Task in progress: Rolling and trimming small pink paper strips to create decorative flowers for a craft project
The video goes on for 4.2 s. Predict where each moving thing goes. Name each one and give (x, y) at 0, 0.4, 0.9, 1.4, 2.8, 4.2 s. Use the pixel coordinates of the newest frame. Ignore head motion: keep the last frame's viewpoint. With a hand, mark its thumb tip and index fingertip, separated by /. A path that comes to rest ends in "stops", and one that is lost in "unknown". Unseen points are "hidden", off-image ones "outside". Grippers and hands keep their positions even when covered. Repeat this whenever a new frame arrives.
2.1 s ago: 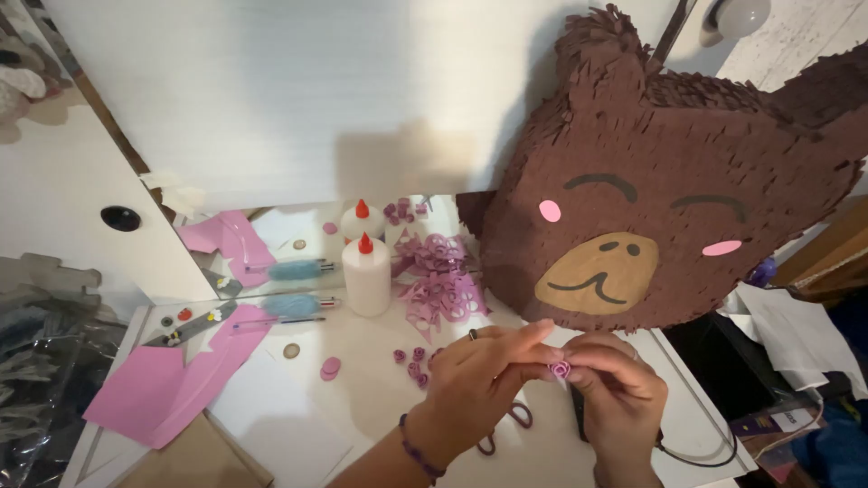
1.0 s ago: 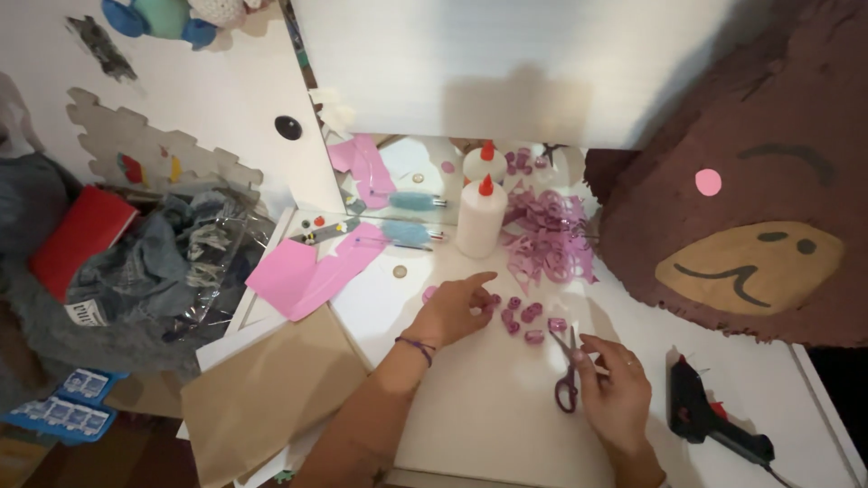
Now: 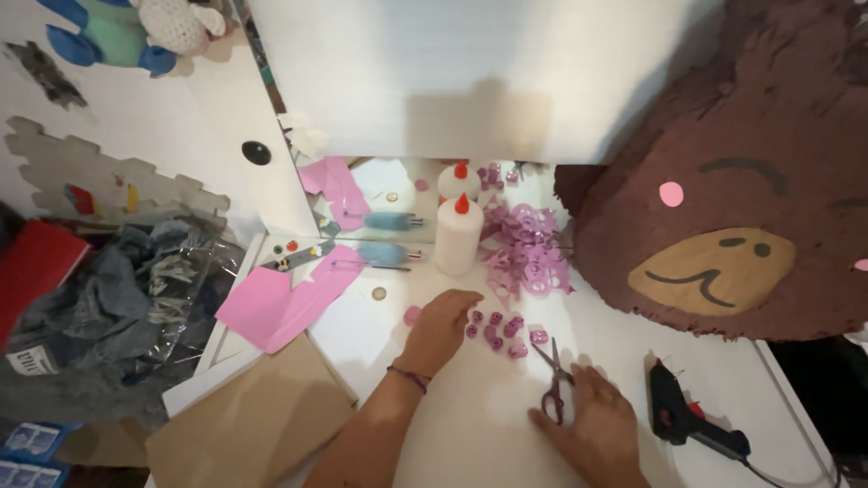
purple-handled scissors: (556, 381) (589, 361) (594, 345) (594, 345) (594, 345) (591, 338)
rolled pink paper rose: hidden hidden hidden hidden (482, 307) (556, 296)
left hand: (458, 316)/(480, 298) (479, 317)/(480, 317) (478, 310)/(476, 308) (483, 332)/(489, 324) (481, 307)/(484, 298) (545, 298)/(553, 285)
right hand: (532, 412)/(577, 366) (585, 380)/(600, 387) (518, 334)/(508, 314) (523, 362)/(517, 354) (515, 322)/(517, 310) (586, 352)/(612, 361)

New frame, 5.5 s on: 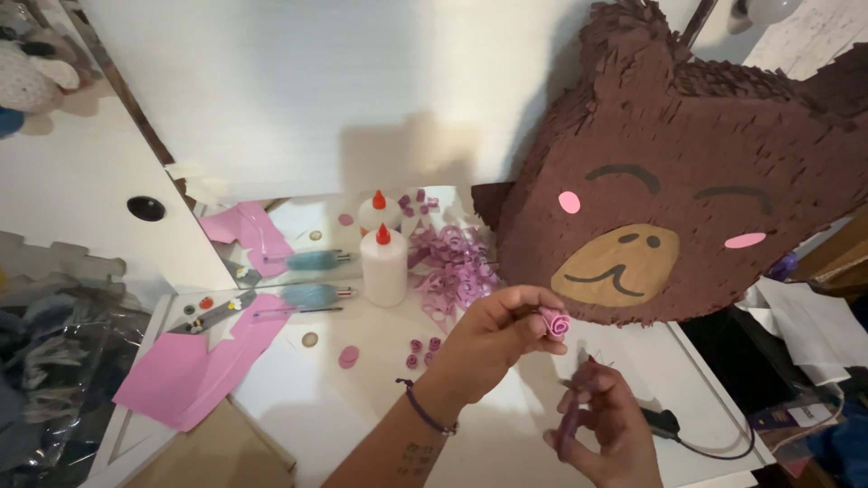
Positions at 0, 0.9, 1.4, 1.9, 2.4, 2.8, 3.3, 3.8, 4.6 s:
purple-handled scissors: (572, 411) (568, 380) (562, 367) (561, 364) (553, 360) (543, 354) (533, 356) (531, 358) (543, 368)
rolled pink paper rose: (556, 324) (570, 321) (561, 315) (556, 315) (546, 314) (532, 320) (520, 322) (519, 323) hidden
left hand: (547, 319)/(561, 310) (565, 325)/(565, 310) (557, 314)/(557, 305) (551, 317)/(552, 311) (542, 315)/(540, 312) (529, 321)/(525, 318) (519, 322)/(518, 316) (521, 321)/(520, 317) (508, 316)/(503, 311)
right hand: (546, 439)/(583, 401) (550, 411)/(555, 413) (548, 397)/(555, 411) (555, 384)/(563, 411) (544, 380)/(562, 405) (536, 359)/(545, 391) (526, 359)/(539, 396) (524, 359)/(534, 399) (541, 369)/(518, 377)

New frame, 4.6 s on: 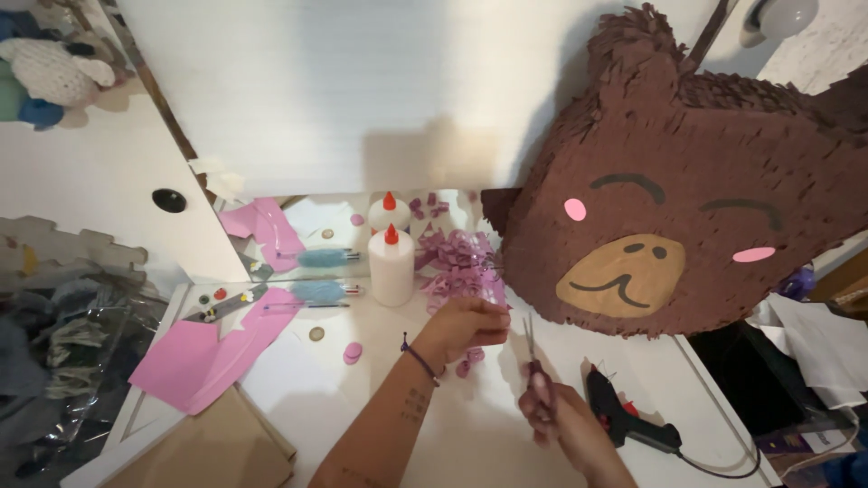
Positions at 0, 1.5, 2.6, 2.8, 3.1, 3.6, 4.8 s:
purple-handled scissors: (536, 371) (492, 328) stops
rolled pink paper rose: hidden (551, 366) (513, 361) (509, 360) (490, 364) (480, 361) (473, 365)
left hand: (507, 320)/(503, 314) (492, 303)/(498, 291) (444, 394)/(463, 385) (443, 403)/(457, 386) (483, 377)/(479, 345) (473, 366)/(480, 353) (471, 365)/(478, 350)
right hand: (536, 374)/(514, 381) (554, 379)/(546, 368) (511, 368)/(511, 340) (508, 369)/(508, 331) (494, 372)/(491, 333) (483, 374)/(481, 348) (471, 370)/(473, 360)

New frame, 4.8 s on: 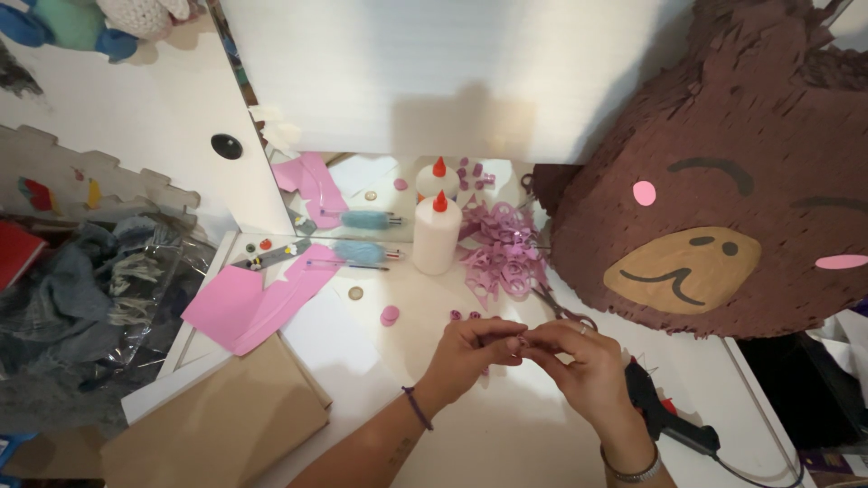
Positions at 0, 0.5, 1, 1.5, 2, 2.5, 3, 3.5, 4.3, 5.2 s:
purple-handled scissors: (562, 310) (562, 310) (562, 310) (562, 310) (562, 310) (562, 310) (562, 310) (562, 310) (562, 310) (586, 350)
rolled pink paper rose: (521, 344) (515, 324) hidden hidden hidden hidden hidden hidden hidden hidden
long rolled pink paper flower: (513, 333) (513, 333) (513, 333) (513, 333) (510, 327) (517, 331) (504, 335) (500, 332) (512, 331) (481, 302)
rolled pink paper flower: hidden hidden hidden hidden hidden hidden hidden (525, 313) hidden (518, 332)
left hand: (518, 344)/(526, 330) (456, 317)/(460, 309) (464, 333)/(462, 324) (462, 334)/(465, 326) (487, 333)/(491, 320) (497, 346)/(499, 331) (511, 338)/(517, 313) (503, 334)/(503, 330) (507, 334)/(510, 321) (488, 310)/(491, 296)
right hand: (521, 349)/(524, 339) (517, 327)/(517, 315) (484, 335)/(483, 326) (524, 348)/(514, 326) (509, 336)/(511, 321) (514, 339)/(513, 324) (517, 324)/(519, 308) (531, 316)/(525, 301) (514, 341)/(513, 321) (565, 350)/(587, 367)

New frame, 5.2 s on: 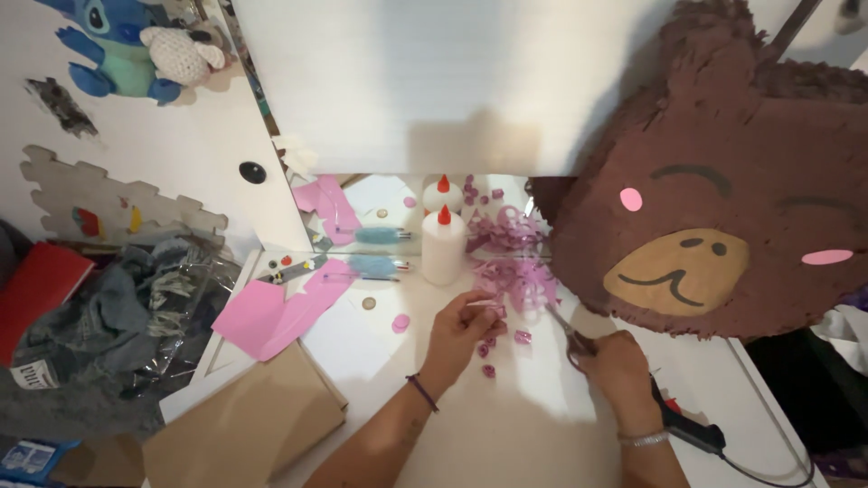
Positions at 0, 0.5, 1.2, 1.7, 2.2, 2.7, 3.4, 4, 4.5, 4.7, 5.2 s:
purple-handled scissors: (574, 338) (590, 344) (537, 300) (599, 351) (602, 353) (596, 342) (590, 342) (590, 333) (586, 336) (584, 334) (579, 334)
long rolled pink paper flower: (486, 305) (531, 312) (554, 294) (575, 277) (614, 291) (605, 293) (593, 289) (589, 290) (583, 290) (583, 294) (576, 291)
pile of pink paper scraps: (517, 282) (517, 282) (527, 269) (523, 254) stops
left hand: (492, 313)/(494, 300) (542, 319)/(546, 307) (508, 277)/(507, 271) (577, 279)/(578, 269) (611, 289)/(615, 284) (597, 296)/(601, 284) (586, 289)/(585, 282) (585, 289)/(583, 287) (576, 288)/(576, 291) (575, 292)/(570, 296) (569, 288)/(566, 292)
right hand: (570, 352)/(592, 368) (597, 365)/(620, 347) (528, 308)/(542, 295) (579, 369)/(584, 348) (603, 373)/(618, 405) (591, 346)/(584, 377) (576, 356)/(588, 377) (577, 343)/(589, 366) (576, 350)/(587, 368) (577, 335)/(595, 360) (566, 345)/(577, 363)

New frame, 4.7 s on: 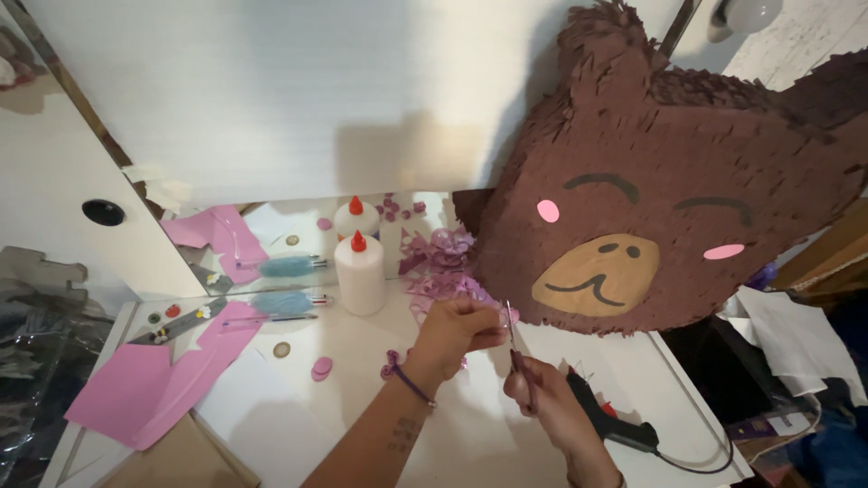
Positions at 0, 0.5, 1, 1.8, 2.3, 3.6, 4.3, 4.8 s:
purple-handled scissors: (517, 359) (512, 357) (511, 356) (509, 358) (507, 353) (520, 370) (510, 375) (509, 365)
long rolled pink paper flower: (511, 316) (505, 312) (505, 317) (502, 319) (499, 318) (454, 363) stops
left hand: (503, 317)/(498, 322) (496, 312)/(494, 318) (499, 317)/(494, 320) (492, 319)/(486, 322) (489, 320)/(482, 325) (478, 318)/(475, 310) (429, 351)/(423, 330) (437, 389)/(445, 383)
right hand: (510, 361)/(530, 386) (500, 372)/(513, 389) (505, 357)/(520, 383) (508, 382)/(515, 391) (501, 371)/(510, 386) (505, 376)/(507, 385) (506, 414)/(541, 376) (512, 404)/(534, 366)

